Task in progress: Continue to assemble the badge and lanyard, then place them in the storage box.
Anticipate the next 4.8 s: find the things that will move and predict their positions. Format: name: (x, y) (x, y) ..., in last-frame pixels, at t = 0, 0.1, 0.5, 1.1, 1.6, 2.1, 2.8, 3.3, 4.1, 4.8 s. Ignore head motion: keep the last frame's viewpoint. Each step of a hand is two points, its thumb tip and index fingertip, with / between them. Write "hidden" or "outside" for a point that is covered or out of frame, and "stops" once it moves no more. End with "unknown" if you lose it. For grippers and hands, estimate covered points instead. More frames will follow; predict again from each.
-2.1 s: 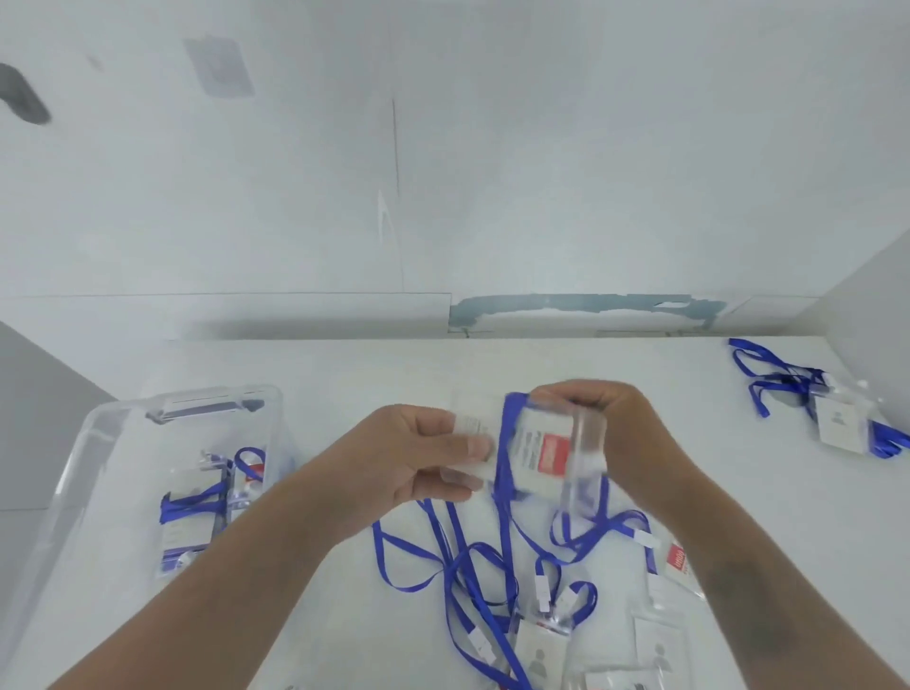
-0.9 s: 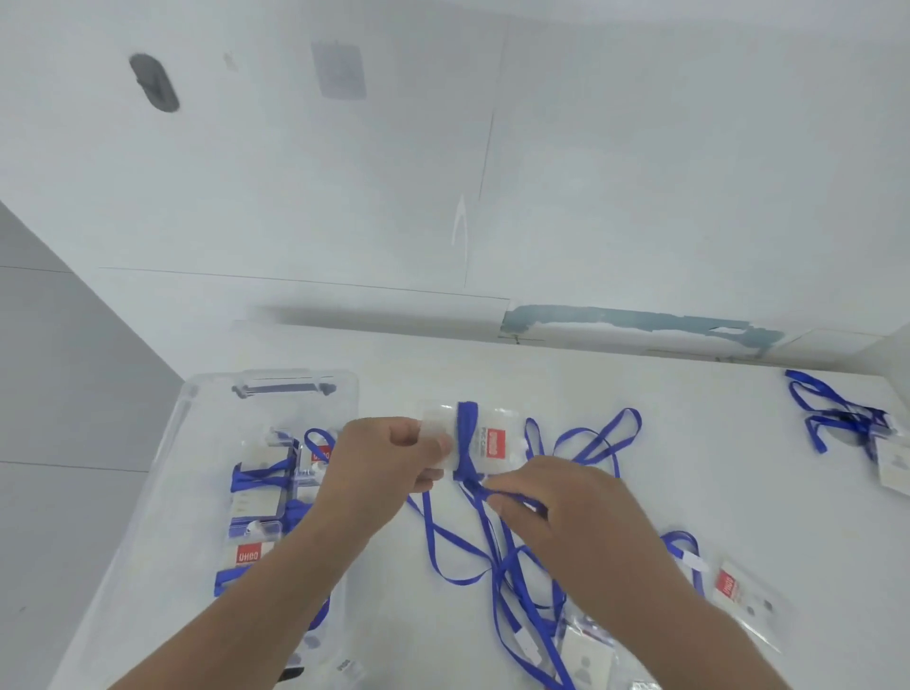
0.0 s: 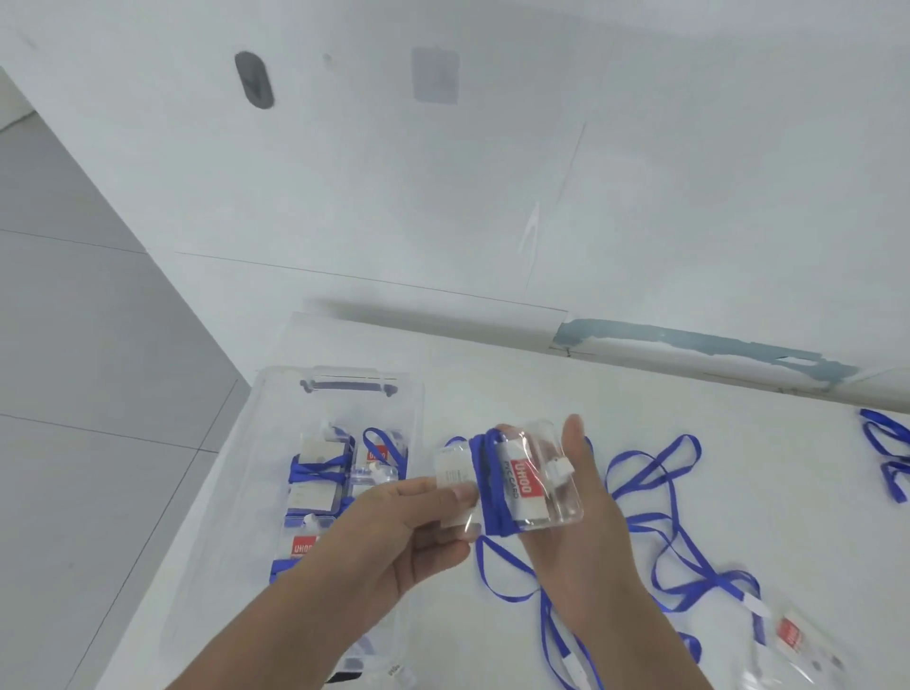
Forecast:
clear badge holder with blue lanyard: (505, 479) (475, 461) (416, 481) (385, 489) (340, 518) (351, 553) (365, 570) (361, 572) (360, 562) (360, 562)
left hand: (479, 499)/(485, 504) (458, 480)/(462, 480) (380, 454)/(385, 439) (366, 454)/(366, 451) (321, 499)/(312, 504) (331, 527)/(326, 538) (340, 561)/(330, 559) (335, 544)/(318, 540) (329, 456)/(328, 460) (533, 481)/(539, 478)
right hand: (552, 423)/(504, 444) (505, 423)/(473, 431) (419, 440)/(410, 460) (368, 441)/(384, 454) (357, 446)/(346, 451) (371, 478)/(369, 475) (365, 492)/(360, 480) (363, 491)/(357, 479) (389, 425)/(383, 425) (683, 521)/(674, 521)

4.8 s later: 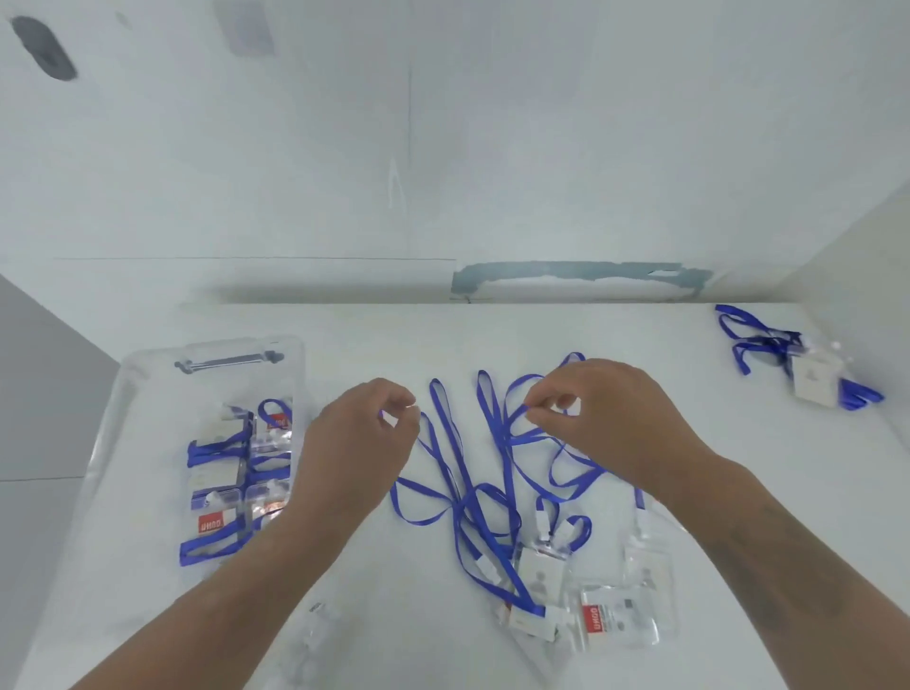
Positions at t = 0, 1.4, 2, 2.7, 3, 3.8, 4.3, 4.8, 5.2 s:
clear badge holder with portrait card and blue lanyard: (540, 575) (582, 488) (586, 376) (561, 413) (530, 364) (474, 354) (405, 415) (328, 449) (221, 460)
left hand: (407, 405)/(413, 402) (558, 498)/(550, 496) (527, 392)/(529, 377) (504, 404)/(491, 402) (492, 381)/(471, 375) (447, 371)/(424, 368) (394, 421)/(376, 422) (315, 458)/(337, 431) (262, 439)/(277, 432)
right hand: (533, 410)/(527, 413) (613, 461)/(610, 470) (581, 412)/(577, 406) (542, 360)/(543, 365) (537, 381)/(524, 374) (500, 391)/(497, 405) (440, 397)/(425, 393) (352, 397)/(347, 390) (267, 406)/(263, 398)

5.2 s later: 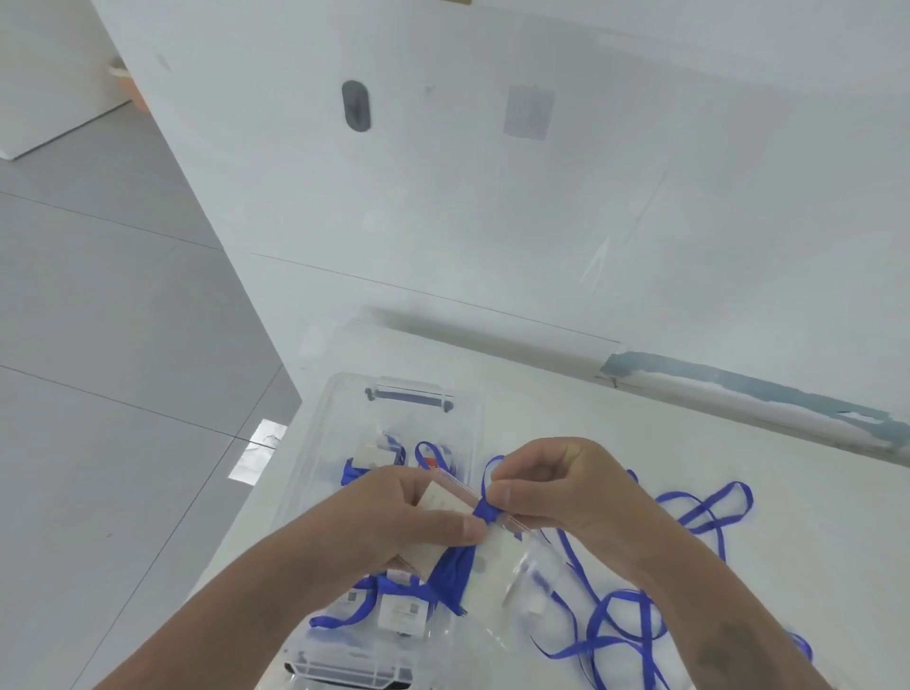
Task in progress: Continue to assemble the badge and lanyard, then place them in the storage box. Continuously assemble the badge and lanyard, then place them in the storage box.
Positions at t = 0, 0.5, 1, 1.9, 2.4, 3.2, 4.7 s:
clear badge holder with portrait card and blue lanyard: (469, 558) (392, 486) (376, 485) (375, 485) (367, 484) stops
left hand: (492, 535)/(483, 516) (371, 470)/(374, 467) (368, 466)/(368, 495) (359, 473)/(364, 503) (353, 502)/(356, 510) (366, 462)/(352, 447) outside/(715, 682)
right hand: (488, 492)/(490, 485) (419, 447)/(422, 429) (384, 432)/(379, 426) (378, 433)/(379, 438) (403, 434)/(403, 423) (477, 444)/(476, 409) outside

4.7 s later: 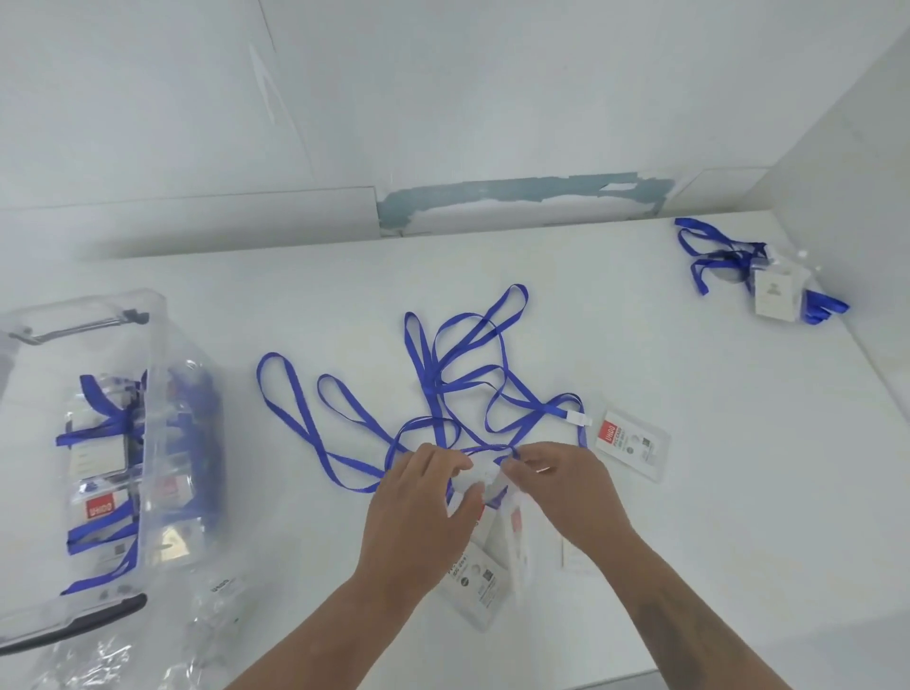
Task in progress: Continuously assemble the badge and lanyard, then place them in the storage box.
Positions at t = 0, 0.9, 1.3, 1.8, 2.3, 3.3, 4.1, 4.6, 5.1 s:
clear badge holder with red logo and blue lanyard: (515, 538) (451, 349) (419, 337) (411, 381) (364, 378) (303, 371) (258, 308) (183, 393) (160, 454)
left hand: (486, 482)/(472, 458) (433, 358)/(432, 344) (379, 332)/(381, 345) (338, 380)/(365, 376) (301, 376)/(305, 391) (232, 375)/(239, 381) (124, 329)/(162, 322) outside (1, 459)/outside
right hand: (507, 457)/(508, 459) (478, 383)/(445, 395) (391, 385)/(397, 408) (409, 319)/(388, 352) (312, 394)/(319, 404) (239, 378)/(238, 381) (149, 216)/(146, 277) (24, 359)/(50, 378) outside

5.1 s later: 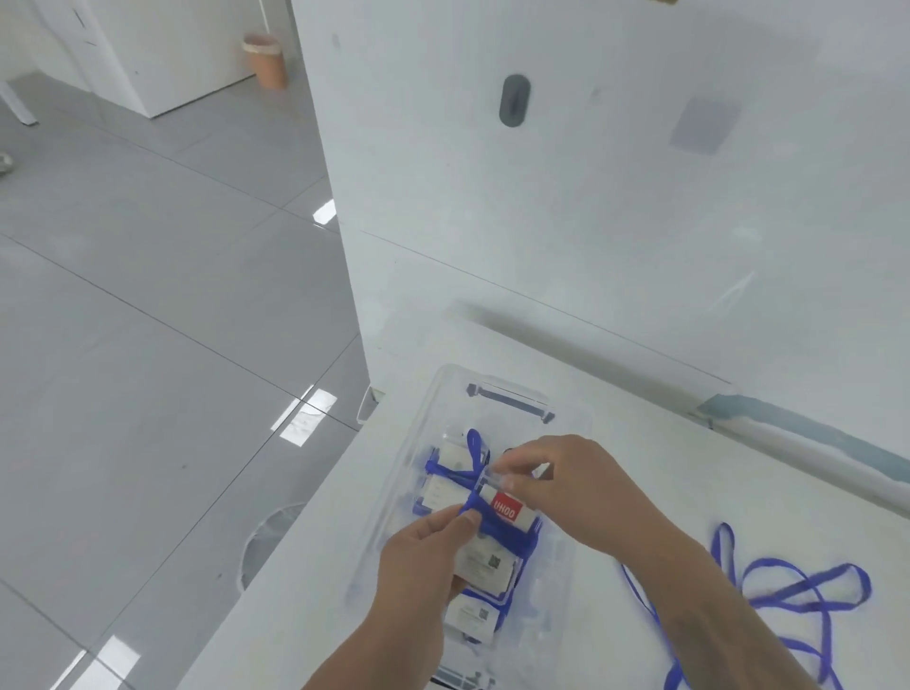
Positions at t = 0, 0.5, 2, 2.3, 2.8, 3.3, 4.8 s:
clear badge holder with red logo and blue lanyard: (496, 535) (465, 526) (446, 496) (442, 515) stops
left hand: (477, 512)/(473, 511) (442, 508)/(435, 515) (476, 478)/(469, 487) (501, 466)/(499, 444) (615, 538)/(595, 472) outside/(776, 684) outside/(846, 676)
right hand: (500, 475)/(487, 471) (462, 468)/(449, 467) (471, 427)/(467, 426) (519, 447)/(520, 425) (720, 577)/(725, 535) outside outside

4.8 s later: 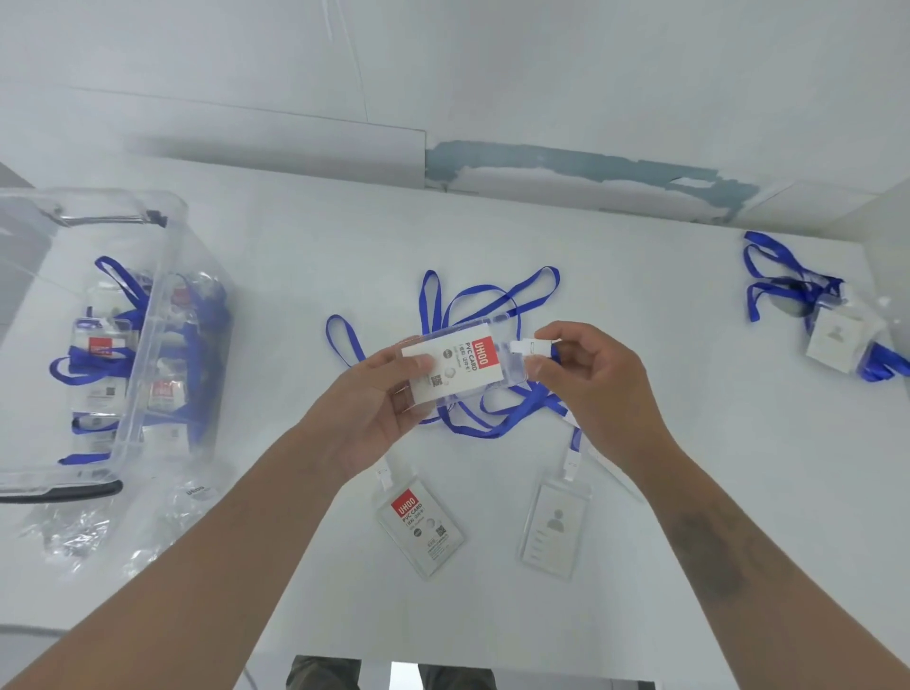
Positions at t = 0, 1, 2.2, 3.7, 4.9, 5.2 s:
clear badge holder with red logo and blue lanyard: (458, 363) (483, 369) (521, 354) (494, 355) (42, 354) outside
left hand: (438, 362)/(440, 341) (460, 354)/(470, 350) (484, 353)/(501, 340) (455, 360)/(468, 330) outside/(1, 331) outside
right hand: (533, 358)/(536, 336) (493, 350)/(482, 363) (516, 328)/(512, 316) (491, 329)/(493, 348) (8, 318)/(15, 274) outside

